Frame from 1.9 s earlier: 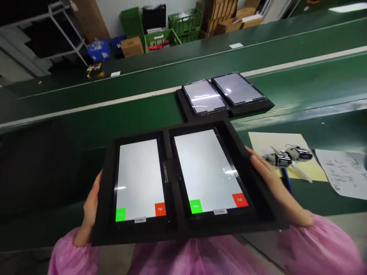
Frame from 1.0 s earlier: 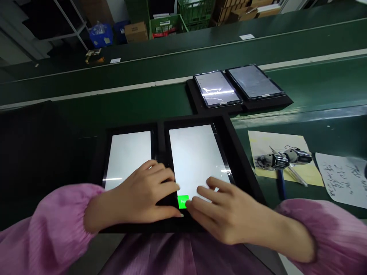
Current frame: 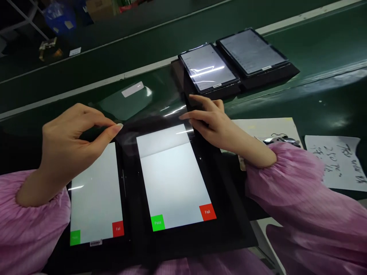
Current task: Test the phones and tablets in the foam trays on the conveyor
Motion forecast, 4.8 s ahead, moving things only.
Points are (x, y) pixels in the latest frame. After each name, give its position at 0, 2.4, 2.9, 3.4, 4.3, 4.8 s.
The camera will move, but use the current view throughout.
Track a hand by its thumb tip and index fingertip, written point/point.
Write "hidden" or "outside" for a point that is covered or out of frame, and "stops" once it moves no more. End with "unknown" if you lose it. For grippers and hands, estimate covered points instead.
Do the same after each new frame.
clear protective screen film: (152, 111) (171, 188) (160, 181) stops
clear protective screen film: (96, 195) (96, 195) (45, 135) (6, 150) (67, 222) (95, 253)
left hand: (116, 124)/(114, 129) (60, 235)/(74, 234) outside outside unknown
right hand: (193, 120)/(182, 120) (202, 220)/(187, 208) (136, 140)/(152, 124) (87, 215)/(113, 206) unknown

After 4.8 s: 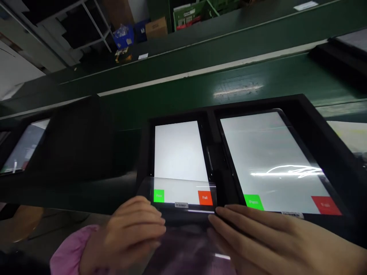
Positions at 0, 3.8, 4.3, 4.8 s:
clear protective screen film: (183, 218) hidden hidden (197, 159)
right hand: (239, 259)/(209, 236) (203, 122)/(218, 122) (203, 114)/(216, 111) (323, 190)/(293, 175)

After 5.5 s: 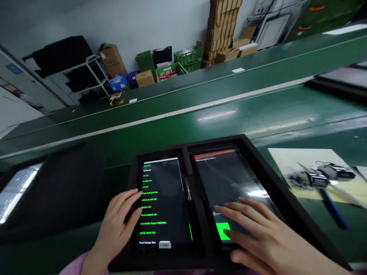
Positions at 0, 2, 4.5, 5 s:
black foam tray with two tablets: hidden hidden (184, 174) (190, 201)
left hand: (136, 204)/(141, 190) (151, 161)/(148, 151) (163, 164)/(160, 159) unknown
right hand: (230, 239)/(225, 229) (255, 151)/(241, 151) (217, 152)/(221, 147) unknown

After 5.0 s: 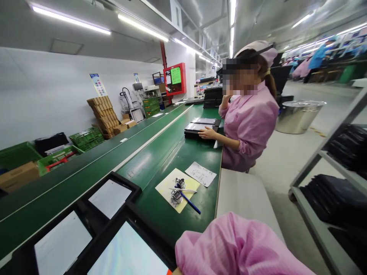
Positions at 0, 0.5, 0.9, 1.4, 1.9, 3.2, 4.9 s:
clear protective screen film: (129, 256) (129, 256) (105, 247) (108, 244) (93, 236) outside outside

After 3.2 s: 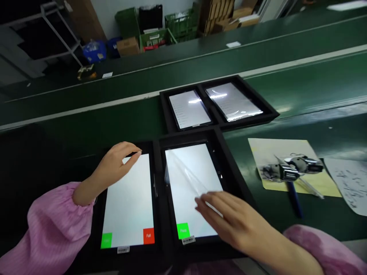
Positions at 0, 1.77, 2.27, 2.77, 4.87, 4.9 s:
clear protective screen film: (129, 202) (140, 191) (124, 224) (97, 215) (133, 198) (133, 198)
left hand: (140, 159)/(144, 157) (147, 151)/(147, 148) (130, 254)/(118, 259) (46, 213)/(52, 220) (96, 268)/(100, 236) (96, 263)/(99, 232)

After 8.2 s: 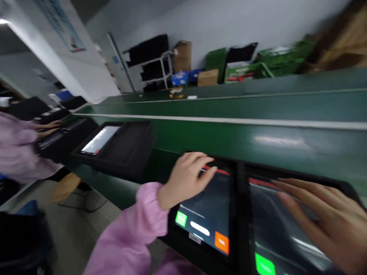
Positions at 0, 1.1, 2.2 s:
left hand: (217, 169)/(215, 161) (193, 175)/(195, 168) (197, 171)/(199, 169)
right hand: (287, 199)/(274, 188) (269, 217)/(260, 210) (263, 192)/(256, 187)

